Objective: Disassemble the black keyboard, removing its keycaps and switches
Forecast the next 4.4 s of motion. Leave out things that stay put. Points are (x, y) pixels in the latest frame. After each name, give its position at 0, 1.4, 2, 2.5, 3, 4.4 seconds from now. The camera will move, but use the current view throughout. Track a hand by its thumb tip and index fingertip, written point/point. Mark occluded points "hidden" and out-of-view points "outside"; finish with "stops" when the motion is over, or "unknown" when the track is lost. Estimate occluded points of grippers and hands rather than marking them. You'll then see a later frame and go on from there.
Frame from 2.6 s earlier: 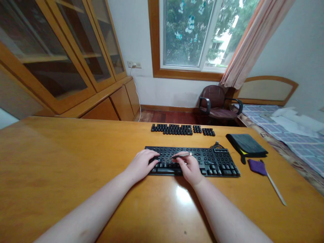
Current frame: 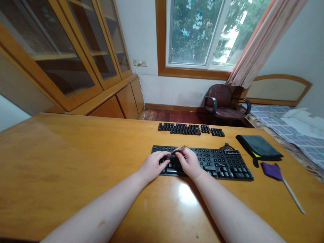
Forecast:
wire keycap puller: (176, 151) (180, 148) (181, 147) (181, 147) (181, 147) (175, 149)
black keycap: (168, 159) (167, 153) (167, 133) stops
left hand: (168, 161)/(171, 155) (165, 156)/(167, 152) (168, 135)/(168, 133) (168, 135)/(167, 131) (168, 132)/(167, 131) (168, 137)/(169, 137)

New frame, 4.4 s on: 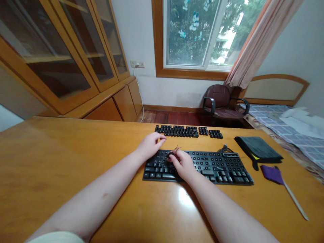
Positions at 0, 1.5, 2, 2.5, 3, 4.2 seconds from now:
black keycap: hidden hidden (164, 160) (165, 161) (166, 162) (159, 129)
left hand: (164, 140)/(166, 140) (163, 164)/(166, 163) (162, 164)/(164, 154) (162, 167)/(163, 150) (163, 167)/(167, 162) (158, 132)/(158, 129)

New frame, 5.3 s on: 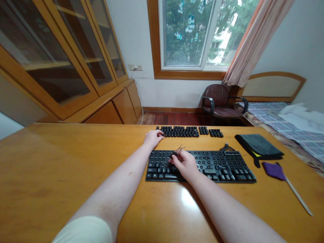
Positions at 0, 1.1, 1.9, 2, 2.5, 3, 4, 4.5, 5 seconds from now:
wire keycap puller: (175, 154) (173, 154) (165, 155) (163, 158) (163, 162) (166, 160) (176, 151) (173, 153) (173, 153)
black keycap: hidden hidden hidden hidden hidden (161, 167) (167, 157) (166, 157) (165, 155)
left hand: (163, 137)/(163, 134) (162, 132)/(161, 128) (159, 168)/(161, 159) (159, 168)/(162, 159) (160, 167)/(163, 167) (160, 166)/(163, 165) (166, 160)/(167, 149) (166, 160)/(169, 150) (164, 155)/(167, 154)
right hand: (173, 156)/(174, 158) (173, 157)/(172, 158) (166, 156)/(165, 161) (164, 159)/(163, 162) (164, 165)/(161, 164) (166, 163)/(163, 162) (176, 151)/(174, 153) (174, 155)/(170, 155) (173, 155)/(168, 154)

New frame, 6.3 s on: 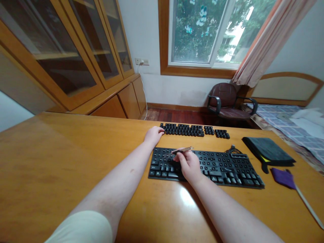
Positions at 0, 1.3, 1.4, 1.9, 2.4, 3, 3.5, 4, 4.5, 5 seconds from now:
wire keycap puller: (179, 151) (172, 154) (172, 154) (170, 152) (168, 153) (165, 163) (168, 154) (160, 159) (161, 159) (165, 154)
left hand: (163, 132)/(164, 131) (154, 160)/(157, 158) (155, 163)/(158, 160) (157, 164)/(160, 159) (157, 166)/(159, 158) (158, 165)/(162, 164) (154, 165)/(159, 158) (156, 166)/(160, 164) (156, 165)/(160, 162) (157, 163)/(160, 159)
right hand: (179, 153)/(174, 153) (171, 156)/(169, 157) (171, 156)/(169, 156) (169, 154)/(167, 157) (166, 155)/(165, 158) (166, 166)/(161, 164) (167, 155)/(166, 157) (160, 162)/(158, 162) (160, 162)/(160, 164) (163, 157)/(162, 159)

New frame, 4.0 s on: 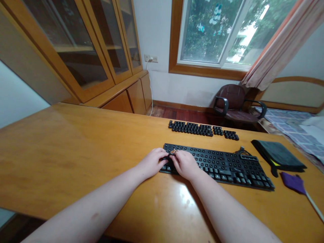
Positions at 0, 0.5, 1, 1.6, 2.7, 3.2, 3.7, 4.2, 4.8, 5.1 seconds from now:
wire keycap puller: (172, 154) (173, 154) (176, 150) (174, 150) (171, 157) (176, 152) (183, 147) (181, 149) stops
black keycap: hidden hidden hidden (168, 159) hidden (169, 156) (161, 145) (167, 129) (170, 128) (171, 128)
left hand: (166, 161)/(170, 159) (167, 160)/(171, 158) (167, 158)/(170, 155) (167, 159)/(170, 154) (167, 159)/(171, 159) (167, 158)/(170, 153) (161, 147)/(161, 143) (167, 129)/(168, 128) (168, 129)/(169, 128) (169, 129)/(170, 128)
right hand: (171, 157)/(169, 157) (172, 157)/(171, 159) (175, 153)/(173, 154) (173, 152)/(173, 155) (171, 160)/(170, 160) (176, 154)/(174, 156) (182, 148)/(180, 151) (180, 150)/(178, 153) stops

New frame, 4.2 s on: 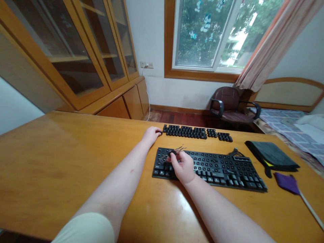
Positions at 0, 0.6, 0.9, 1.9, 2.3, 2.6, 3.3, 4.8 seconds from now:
wire keycap puller: (174, 153) (172, 152) (172, 152) (171, 151) (168, 151) (164, 159) (165, 161) (178, 149)
black keycap: hidden hidden hidden hidden hidden hidden (162, 167) (158, 149)
left hand: (161, 133)/(162, 132) (163, 133)/(164, 132) (164, 133)/(164, 131) (164, 157)/(166, 156) (161, 168)/(164, 162) (162, 169)/(164, 168) (161, 168)/(164, 170) (158, 149)/(159, 147)
right hand: (172, 154)/(171, 157) (171, 154)/(170, 157) (171, 155)/(170, 158) (171, 153)/(169, 156) (167, 154)/(167, 158) (163, 163)/(163, 164) (164, 165)/(164, 169) (178, 149)/(175, 153)

